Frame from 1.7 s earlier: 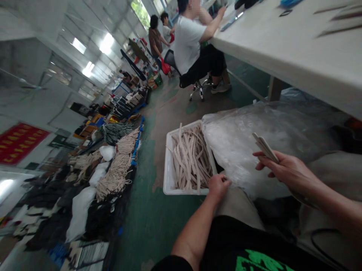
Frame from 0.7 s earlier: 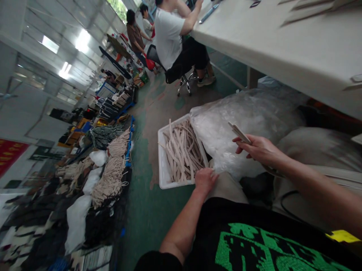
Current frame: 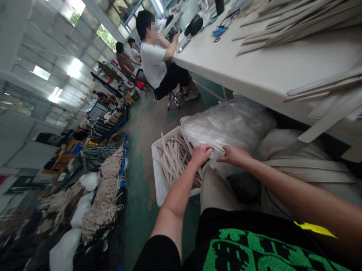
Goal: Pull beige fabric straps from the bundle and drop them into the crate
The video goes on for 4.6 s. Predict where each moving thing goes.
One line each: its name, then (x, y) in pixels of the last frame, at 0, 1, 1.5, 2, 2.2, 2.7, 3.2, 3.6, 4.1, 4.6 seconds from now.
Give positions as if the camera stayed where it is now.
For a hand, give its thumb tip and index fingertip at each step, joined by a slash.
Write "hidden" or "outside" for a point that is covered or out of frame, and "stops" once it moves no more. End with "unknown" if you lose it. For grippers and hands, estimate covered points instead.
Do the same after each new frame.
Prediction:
bundle of beige straps: (219, 150) (216, 147) (216, 149) (215, 152) (215, 155) (214, 157) (223, 151) (213, 172) (204, 178) (210, 165)
thin white plastic strip: hidden hidden hidden hidden hidden (203, 181) (196, 186) (184, 181) (208, 207) (240, 240)

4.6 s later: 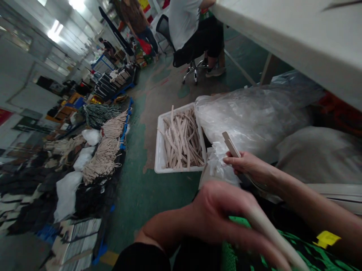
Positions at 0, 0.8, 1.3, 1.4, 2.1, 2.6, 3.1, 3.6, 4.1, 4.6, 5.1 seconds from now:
bundle of beige straps: (232, 147) (233, 142) (228, 149) (226, 153) (224, 160) (224, 162) (223, 160) (233, 156) (224, 156) (230, 156) (220, 155)
beige fabric strap: hidden hidden hidden hidden (218, 166) (217, 166) (217, 165) (211, 161) (198, 155) (206, 158) (208, 156)
thin white plastic strip: (260, 222) (186, 138) (143, 156) (164, 174) (203, 158) (203, 161) (199, 161) (179, 161) (169, 158) hidden hidden
left hand: (241, 200)/(238, 193) (160, 125)/(160, 132) (151, 138)/(152, 142) (176, 149)/(177, 150) (205, 158)/(205, 161) (207, 160)/(207, 164) (207, 160)/(207, 164) (205, 159)/(208, 161) (207, 159)/(211, 160) (210, 160)/(212, 161) (210, 157)/(212, 159)
right hand: (221, 160)/(228, 159) (229, 145)/(225, 153) (226, 156)/(225, 163) (225, 161)/(223, 167) (221, 166)/(231, 175) (223, 167)/(231, 175) (221, 166)/(232, 176) (224, 163)/(240, 173) (220, 164)/(234, 172) (222, 163)/(235, 172) (219, 161)/(232, 170)

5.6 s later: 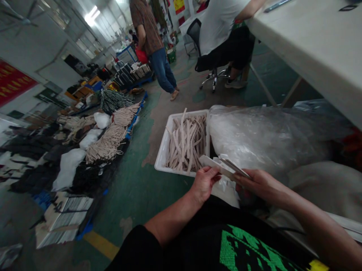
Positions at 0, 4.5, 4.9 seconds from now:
bundle of beige straps: (236, 169) (276, 147) (271, 149)
beige fabric strap: (218, 166) (165, 126) hidden
left hand: (221, 168)/(218, 170) (169, 123)/(167, 118) (217, 184)/(208, 182)
right hand: (230, 173)/(237, 186) (262, 152)/(257, 154) (259, 154)/(254, 155)

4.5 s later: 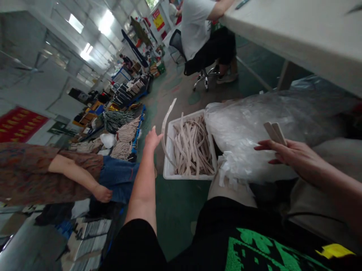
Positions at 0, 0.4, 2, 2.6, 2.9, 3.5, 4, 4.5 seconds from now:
bundle of beige straps: (277, 135) (272, 138) hidden (246, 152) (246, 151) (247, 150) (231, 165) (228, 170)
thin white plastic strip: hidden hidden (243, 209) (254, 198) (249, 206) (244, 195) (99, 150) (199, 166)
left hand: (166, 131)/(164, 127) (228, 185)/(218, 184) (243, 236)/(231, 231) (242, 181)/(238, 180) (258, 195)/(251, 188) (246, 195)/(244, 198) (117, 142)/(121, 141) (202, 162)/(203, 167)

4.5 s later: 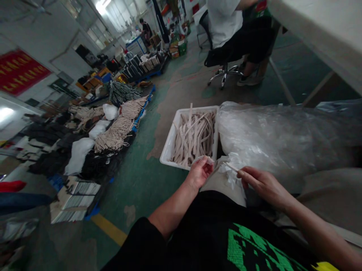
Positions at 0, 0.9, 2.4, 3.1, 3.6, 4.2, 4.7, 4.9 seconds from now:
bundle of beige straps: (234, 169) (236, 168) (229, 182) (236, 171) (234, 173) (234, 173) (237, 170) (239, 172)
thin white plastic strip: (204, 158) (210, 158) (209, 161) (213, 162) (213, 162) (212, 166) (217, 167) (211, 164)
left hand: (208, 155)/(207, 160) (216, 156)/(216, 161) (220, 159)/(218, 165) (215, 155)/(216, 163) (220, 156)/(221, 164) (226, 164)/(225, 169) (231, 170)/(229, 171) (224, 164)/(220, 167)
right hand: (235, 170)/(243, 185) (230, 173)/(233, 183) (228, 185)/(235, 194) (233, 175)/(238, 187) (231, 175)/(237, 186) (231, 174)/(237, 185) (232, 173)/(238, 186) (237, 177)/(244, 189)

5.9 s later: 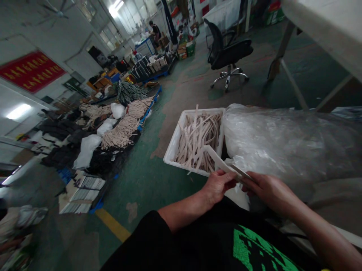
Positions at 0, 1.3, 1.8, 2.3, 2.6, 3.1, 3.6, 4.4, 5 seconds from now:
bundle of beige straps: (243, 174) (248, 173) (248, 170) (251, 180) (271, 180) (272, 172) (276, 166) (321, 160) hidden
beige fabric strap: (223, 164) (228, 167) (233, 167) (232, 170) (218, 160) (248, 164) (256, 173) (262, 170) (156, 129)
left hand: (232, 169)/(230, 171) (232, 167)/(227, 168) (239, 169)/(236, 169) (224, 160)/(228, 161) (173, 137)/(177, 135) (228, 164)/(230, 160) unknown
right hand: (241, 179)/(249, 189) (244, 177)/(252, 190) (243, 174)/(251, 189) (244, 182)/(242, 190) (256, 184)/(264, 195) (261, 175)/(246, 166) (263, 168)/(258, 176) (291, 162)/(283, 166) unknown

